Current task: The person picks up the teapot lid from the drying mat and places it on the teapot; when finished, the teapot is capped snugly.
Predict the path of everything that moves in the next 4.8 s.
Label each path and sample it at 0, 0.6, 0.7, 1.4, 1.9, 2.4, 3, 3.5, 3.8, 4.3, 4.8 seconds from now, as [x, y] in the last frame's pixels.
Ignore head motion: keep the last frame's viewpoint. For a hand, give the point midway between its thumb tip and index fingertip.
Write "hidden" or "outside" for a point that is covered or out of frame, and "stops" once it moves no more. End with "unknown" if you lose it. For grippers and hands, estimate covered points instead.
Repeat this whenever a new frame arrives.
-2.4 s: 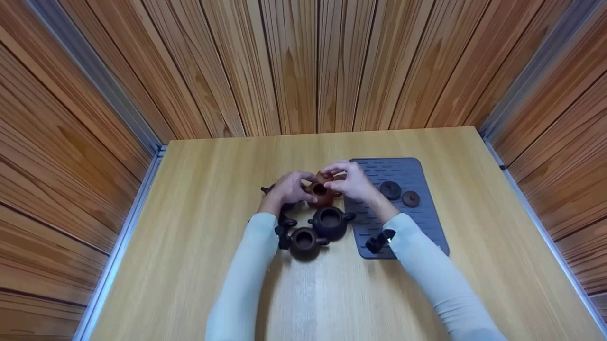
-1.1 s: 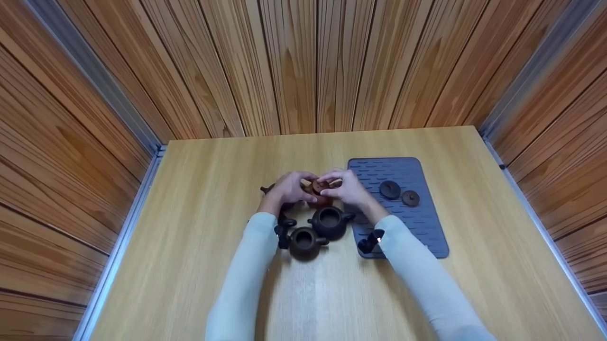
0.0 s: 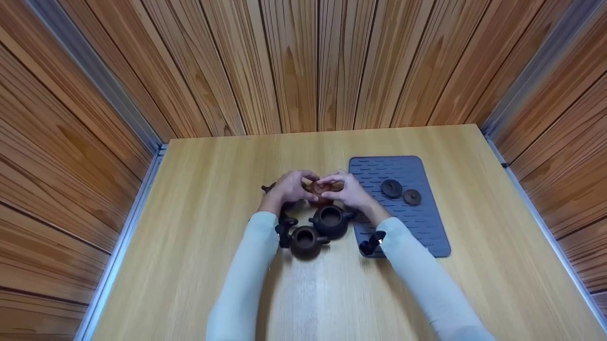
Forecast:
right hand: [324, 189] [324, 188] [325, 188] [330, 184] [348, 179] [364, 174] [388, 171] [398, 178] [397, 183] [393, 188] [394, 188]

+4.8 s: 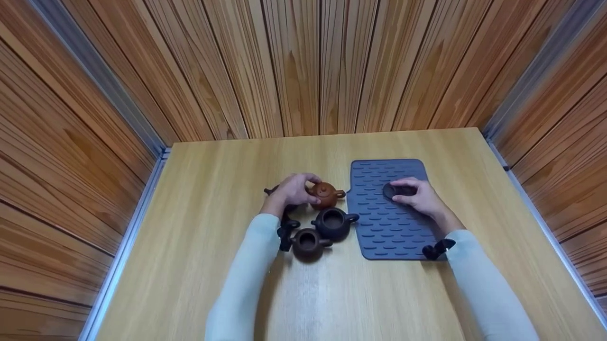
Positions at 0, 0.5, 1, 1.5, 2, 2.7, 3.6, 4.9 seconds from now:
black clay teapot lid: [393, 190] [393, 190] [393, 190] [393, 190] [393, 190] [393, 192] [394, 191] [381, 194]
left hand: [324, 193] [325, 189] [323, 197] [324, 216] [327, 220] stops

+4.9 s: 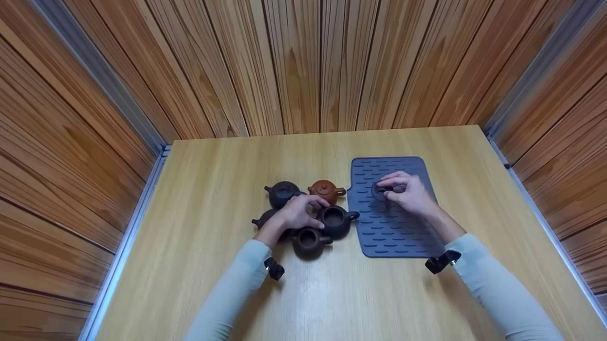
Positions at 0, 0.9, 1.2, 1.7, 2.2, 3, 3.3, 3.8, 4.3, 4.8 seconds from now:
black clay teapot lid: [381, 191] [358, 197] [348, 203] [338, 210] [334, 215] stops
right hand: [385, 189] [361, 197] [351, 200] [341, 208] [338, 213] stops

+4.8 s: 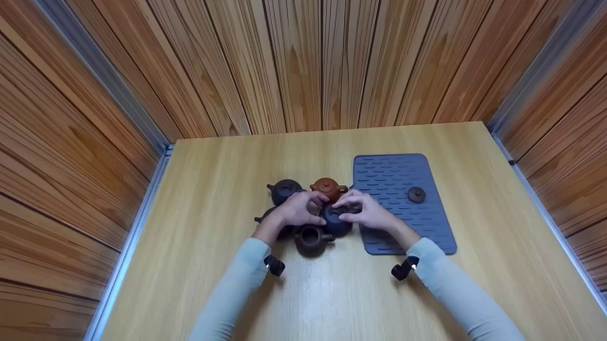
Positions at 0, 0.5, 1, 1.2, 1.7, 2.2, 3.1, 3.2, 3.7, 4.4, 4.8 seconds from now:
left hand: [332, 212] [326, 212] [323, 224] [323, 231] [320, 236] stops
right hand: [340, 213] [340, 213] [340, 212] [340, 213] [340, 213] [342, 213] [377, 199] [383, 196] [407, 189] [418, 192] [418, 194]

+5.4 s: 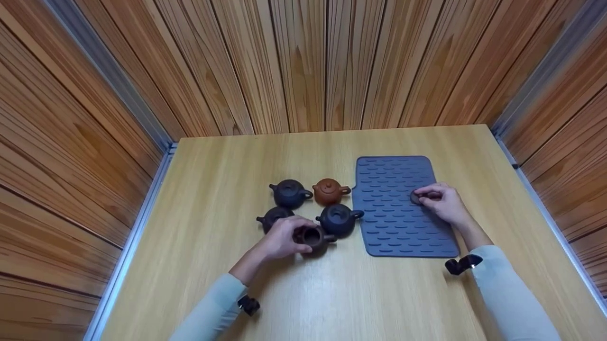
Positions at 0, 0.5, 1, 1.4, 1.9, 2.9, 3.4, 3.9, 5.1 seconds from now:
dark brown clay teapot lid: [418, 197] [418, 196] [404, 197] [387, 199] [366, 204] [324, 223] [317, 231] [312, 235] [313, 236]
right hand: [423, 196] [421, 196] [406, 196] [389, 199] [369, 205] [327, 225] [321, 232] [316, 237] [315, 237]

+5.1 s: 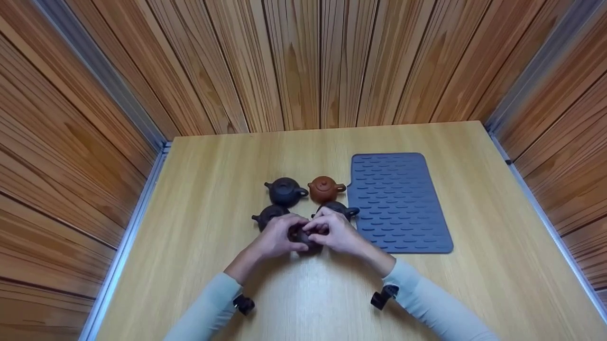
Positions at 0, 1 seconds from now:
left hand: [314, 236] [306, 221]
right hand: [311, 235] [332, 221]

